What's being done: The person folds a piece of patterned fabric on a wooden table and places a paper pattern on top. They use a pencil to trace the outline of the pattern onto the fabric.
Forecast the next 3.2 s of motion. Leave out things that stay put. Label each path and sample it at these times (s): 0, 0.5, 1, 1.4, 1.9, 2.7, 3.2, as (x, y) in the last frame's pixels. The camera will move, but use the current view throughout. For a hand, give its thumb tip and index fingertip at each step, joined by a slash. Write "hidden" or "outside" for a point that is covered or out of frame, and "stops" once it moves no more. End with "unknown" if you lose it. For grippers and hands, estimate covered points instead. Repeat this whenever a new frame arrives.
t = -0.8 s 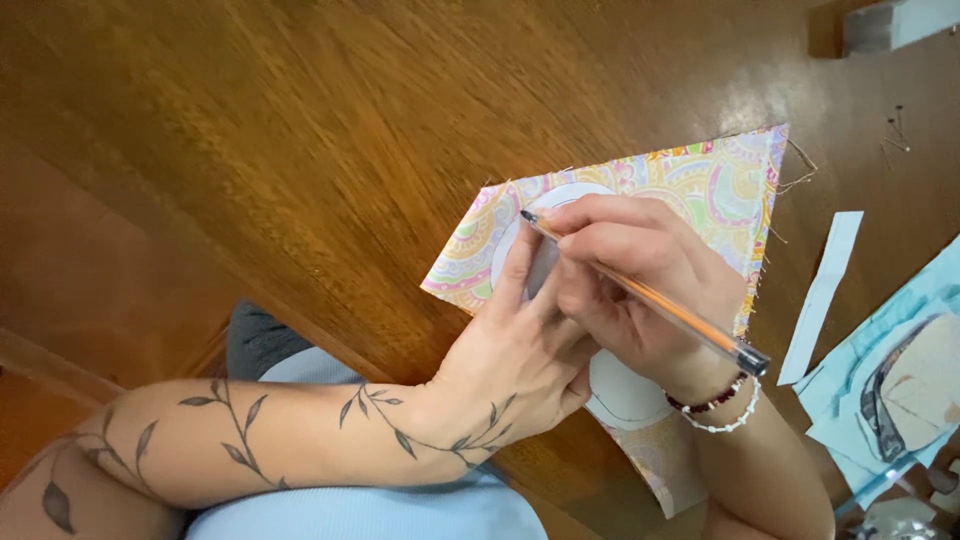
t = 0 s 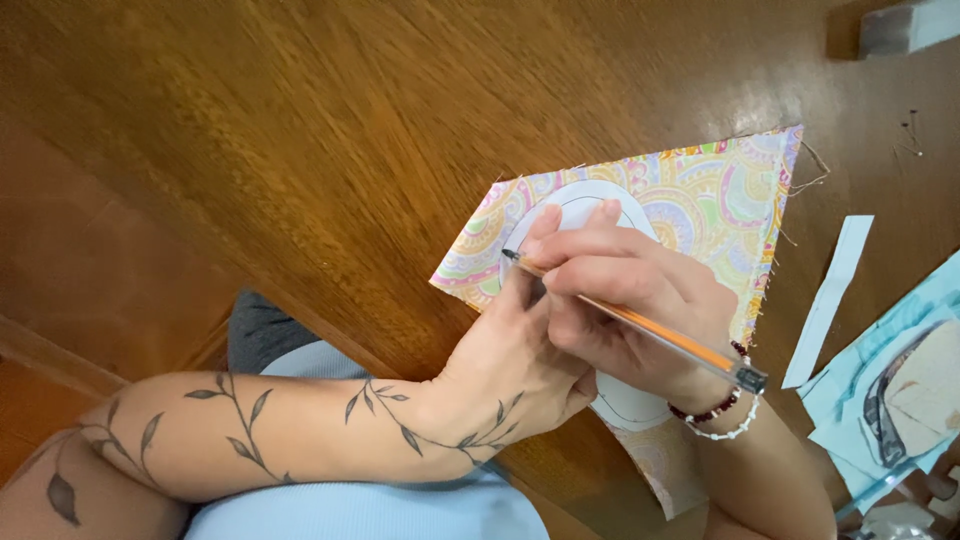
orange and clear pen: (636, 321) (634, 321) (640, 322) (790, 295) (674, 436) (633, 369) (638, 371)
left hand: (608, 352)/(642, 248) (605, 357)/(643, 267) (603, 355)/(638, 266) (607, 343)/(646, 279) (534, 262)/(589, 277) (537, 260)/(571, 275) (534, 259)/(562, 259)
right hand: (552, 295)/(557, 280) (550, 294)/(555, 289) (556, 310)/(553, 301) (761, 299)/(763, 288) (599, 392)/(612, 378) (544, 323)/(562, 327) (544, 327)/(563, 333)

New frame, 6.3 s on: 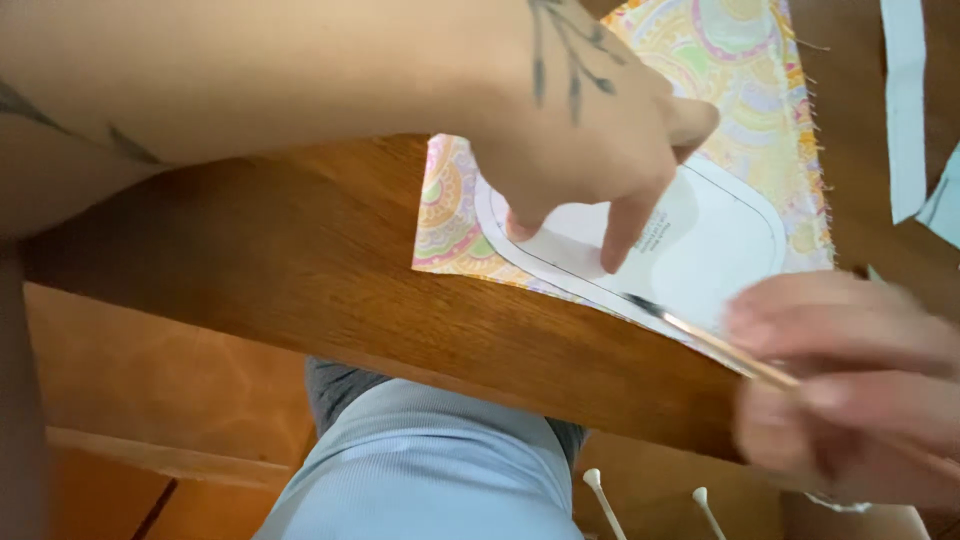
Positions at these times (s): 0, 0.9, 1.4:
orange and clear pen: (787, 384) (795, 251) (780, 140)
right hand: (771, 412)/(803, 384) (732, 262)/(837, 259) (704, 284)/(762, 152)

